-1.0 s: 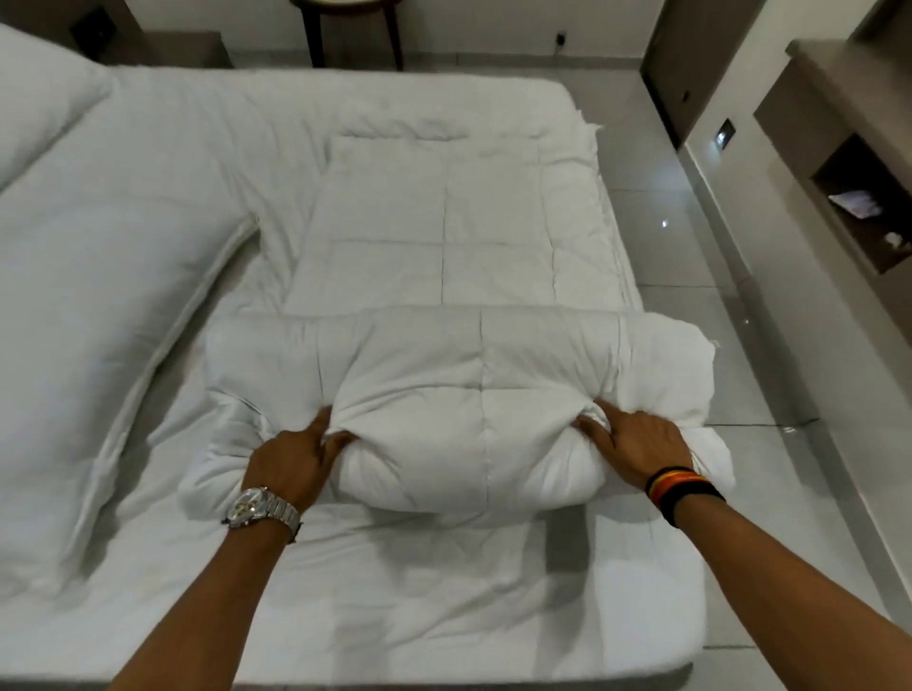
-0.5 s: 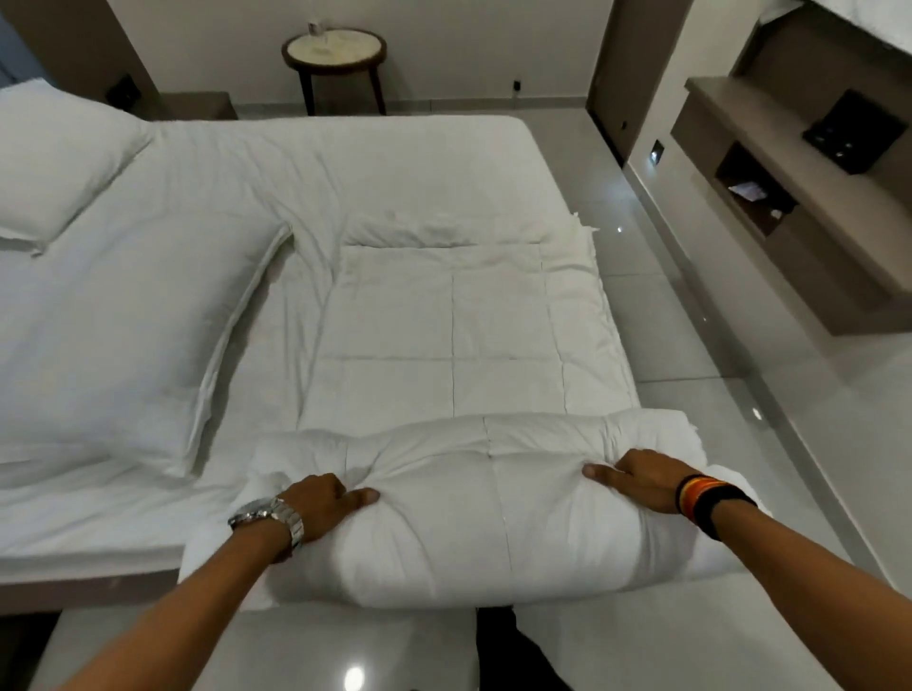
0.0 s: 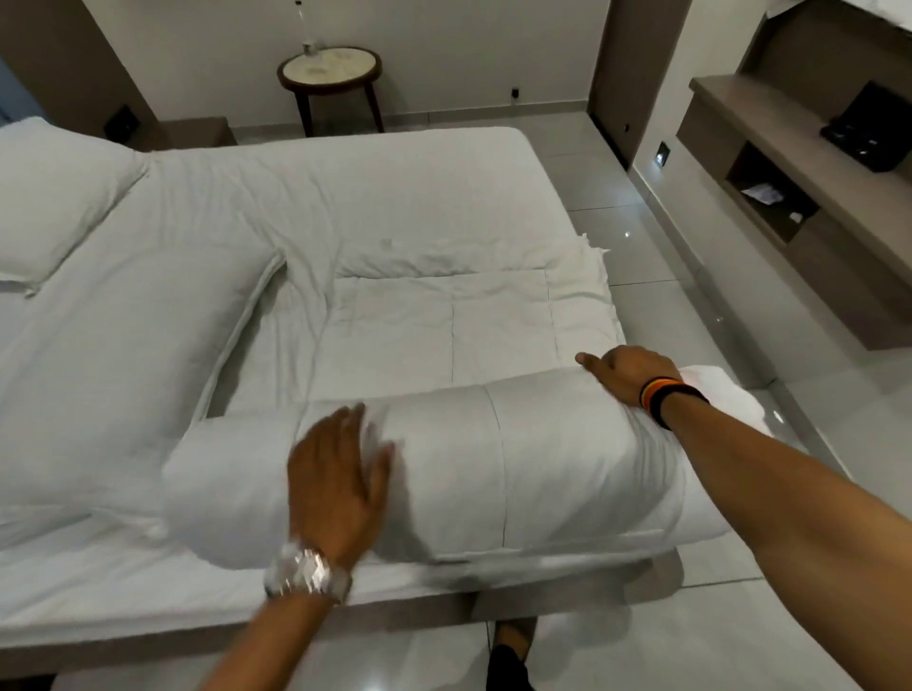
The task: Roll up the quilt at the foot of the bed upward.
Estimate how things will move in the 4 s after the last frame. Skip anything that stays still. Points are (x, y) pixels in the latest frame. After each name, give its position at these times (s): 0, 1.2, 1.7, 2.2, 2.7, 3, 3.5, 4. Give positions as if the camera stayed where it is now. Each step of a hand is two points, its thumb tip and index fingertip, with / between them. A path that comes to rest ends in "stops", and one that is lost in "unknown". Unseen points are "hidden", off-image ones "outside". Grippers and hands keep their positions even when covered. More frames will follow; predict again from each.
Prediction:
white quilt: (470, 435) (476, 359) (473, 356) (486, 356) (518, 504) (519, 495) (487, 373) (495, 371)
left hand: (386, 448)/(359, 411) (422, 374)/(408, 354) (383, 404)/(333, 372) (380, 391)/(345, 373) (365, 513)/(323, 518) (335, 464)/(300, 453) (456, 371)/(429, 333) (460, 357)/(437, 333)
right hand: (581, 352)/(611, 392) (576, 385)/(606, 353) (543, 384)/(584, 348) (541, 367)/(562, 348) (591, 463)/(644, 480) (581, 425)/(628, 442) (562, 260)/(584, 273) (543, 348)/(555, 325)

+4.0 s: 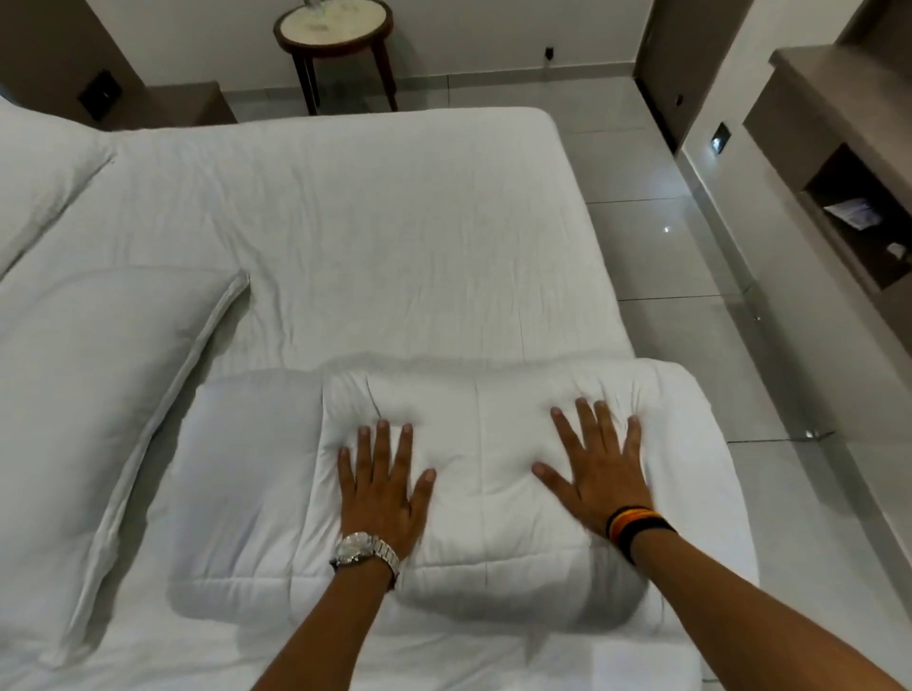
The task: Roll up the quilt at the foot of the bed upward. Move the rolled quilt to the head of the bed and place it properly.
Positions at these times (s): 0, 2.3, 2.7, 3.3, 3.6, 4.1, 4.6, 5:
white quilt: (470, 492) (273, 397) (17, 393) outside outside outside outside outside
left hand: (424, 472)/(399, 430) outside outside outside outside outside outside outside

